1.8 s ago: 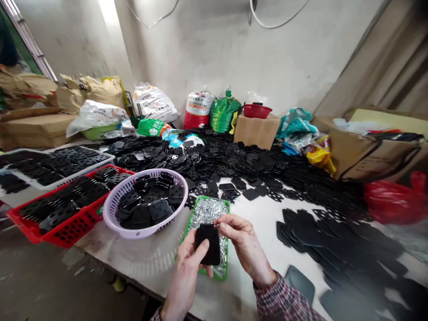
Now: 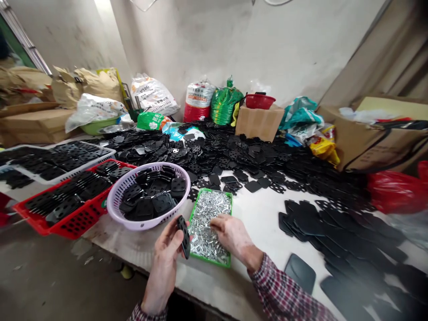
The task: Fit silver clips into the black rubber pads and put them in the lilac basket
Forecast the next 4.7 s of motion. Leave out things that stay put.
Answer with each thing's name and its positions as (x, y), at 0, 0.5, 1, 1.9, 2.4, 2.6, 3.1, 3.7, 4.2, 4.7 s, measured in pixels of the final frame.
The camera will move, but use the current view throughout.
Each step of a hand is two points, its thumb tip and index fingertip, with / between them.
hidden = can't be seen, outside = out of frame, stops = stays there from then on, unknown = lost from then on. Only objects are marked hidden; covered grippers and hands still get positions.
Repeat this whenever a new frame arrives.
black rubber pad assembly: (183, 237) (189, 234) (193, 234) (205, 230) (206, 230) (206, 231) (200, 231) (160, 216) (142, 187) (153, 183)
left hand: (182, 227)/(180, 216) (198, 233)/(186, 217) (203, 234)/(191, 216) (214, 230)/(202, 211) (210, 231)/(201, 211) (209, 231)/(200, 212) (207, 231)/(196, 213) (171, 216)/(162, 198) (151, 191)/(153, 174) (152, 191)/(163, 173)
right hand: (214, 223)/(211, 231) (209, 236)/(208, 242) (212, 223)/(207, 219) (217, 219)/(212, 219) (221, 222)/(213, 206) (222, 222)/(212, 204) (212, 222)/(204, 207) (168, 205)/(163, 204) (187, 207)/(183, 199) (174, 183)/(156, 176)

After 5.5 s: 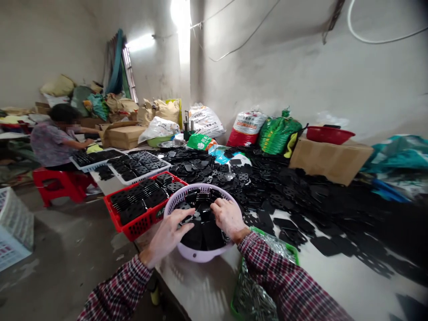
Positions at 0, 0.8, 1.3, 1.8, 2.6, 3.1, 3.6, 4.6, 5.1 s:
black rubber pad: outside outside outside outside outside outside (292, 309) outside outside
left hand: (191, 222)/(197, 211) (187, 229)/(192, 219) (213, 290)/(209, 266) outside outside outside/(297, 299) (273, 288)/(255, 272) unknown
right hand: (214, 210)/(212, 212) (219, 211)/(214, 214) (397, 312)/(379, 306) outside outside outside unknown

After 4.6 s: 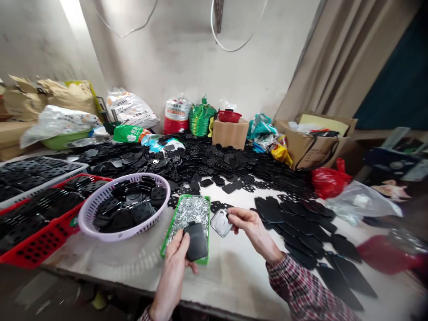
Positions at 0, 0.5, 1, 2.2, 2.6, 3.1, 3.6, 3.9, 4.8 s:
black rubber pad: (198, 258) (207, 279) (203, 274) (168, 270) (170, 255) (177, 251) (181, 249) (187, 249) (185, 247)
black perforated plate: (221, 223) (208, 263) (203, 260) hidden hidden hidden hidden hidden hidden
right hand: (228, 215)/(224, 215) (213, 249)/(209, 246) (212, 249)/(208, 242) (197, 234)/(194, 240) (194, 233)/(191, 243) (190, 222)/(189, 227) (192, 225)/(191, 225) (192, 229)/(192, 228) (192, 231)/(185, 229)

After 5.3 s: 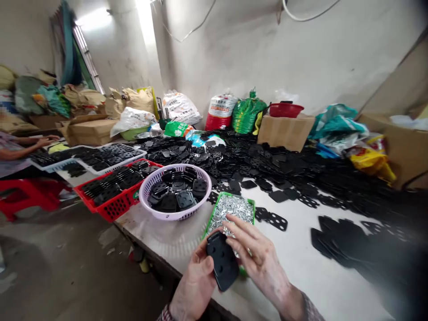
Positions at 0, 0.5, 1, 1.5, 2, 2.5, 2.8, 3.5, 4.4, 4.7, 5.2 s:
black rubber pad: (223, 261) (210, 251) (219, 247) (218, 245) (201, 242) (182, 220) (178, 209) (172, 203) (177, 188) stops
black perforated plate: (221, 258) (210, 247) hidden hidden hidden hidden hidden hidden hidden hidden hidden
left hand: (208, 254)/(212, 236) (202, 242)/(206, 225) (229, 249)/(214, 225) (227, 245)/(211, 225) (216, 250)/(203, 221) (191, 222)/(177, 200) (172, 213)/(175, 203) (160, 209)/(166, 202) (153, 227)/(159, 223) (156, 228)/(161, 223) (158, 228)/(163, 223)
right hand: (235, 232)/(224, 221) (235, 235)/(231, 242) (230, 233)/(230, 239) (234, 235)/(233, 246) (211, 240)/(207, 222) (188, 217)/(186, 210) (186, 203)/(186, 193) (188, 194)/(180, 194) (183, 188)/(182, 189) (184, 186)/(182, 189) (190, 182)/(185, 183)

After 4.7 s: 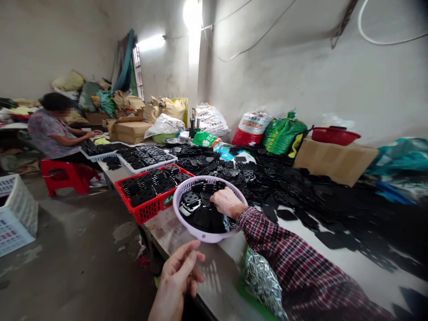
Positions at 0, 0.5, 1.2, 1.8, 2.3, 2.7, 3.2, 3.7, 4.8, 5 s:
black perforated plate: hidden hidden (324, 264) outside outside outside outside outside (334, 310) outside
left hand: (198, 251)/(199, 244) (201, 252)/(201, 245) (278, 305)/(272, 295) outside/(304, 302) outside/(288, 303) outside/(298, 304) (313, 313)/(294, 291) (323, 313)/(312, 294) (295, 289)/(285, 277) (299, 293)/(295, 284)
right hand: (218, 203)/(216, 206) (227, 200)/(220, 200) (315, 272)/(306, 251) outside/(323, 306) outside outside outside outside/(343, 289) outside/(337, 303) outside/(341, 304)

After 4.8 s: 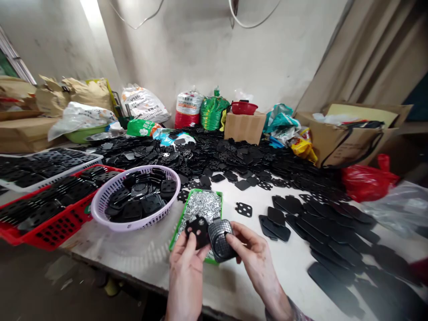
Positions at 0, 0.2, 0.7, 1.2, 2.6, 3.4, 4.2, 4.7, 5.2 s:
black perforated plate: (197, 233) (206, 240) (205, 236) (210, 239) (283, 241) (233, 244) (217, 254) hidden hidden
black rubber pad with textured face: (222, 240) (221, 236) (208, 238) (218, 245) (266, 268) (233, 254) (218, 262) (182, 247) hidden
left hand: (195, 231)/(193, 226) (197, 232)/(198, 227) (201, 235)/(200, 219) (208, 238)/(204, 225) (263, 281)/(268, 250) (219, 238)/(222, 231) (215, 251)/(213, 239) (179, 237)/(181, 232) unknown
right hand: (227, 232)/(224, 225) (227, 233)/(222, 225) (209, 256)/(208, 226) (227, 235)/(222, 228) (294, 233)/(287, 233) (248, 234)/(243, 233) (222, 235)/(219, 244) (210, 230)/(209, 234) (205, 223)/(205, 229)

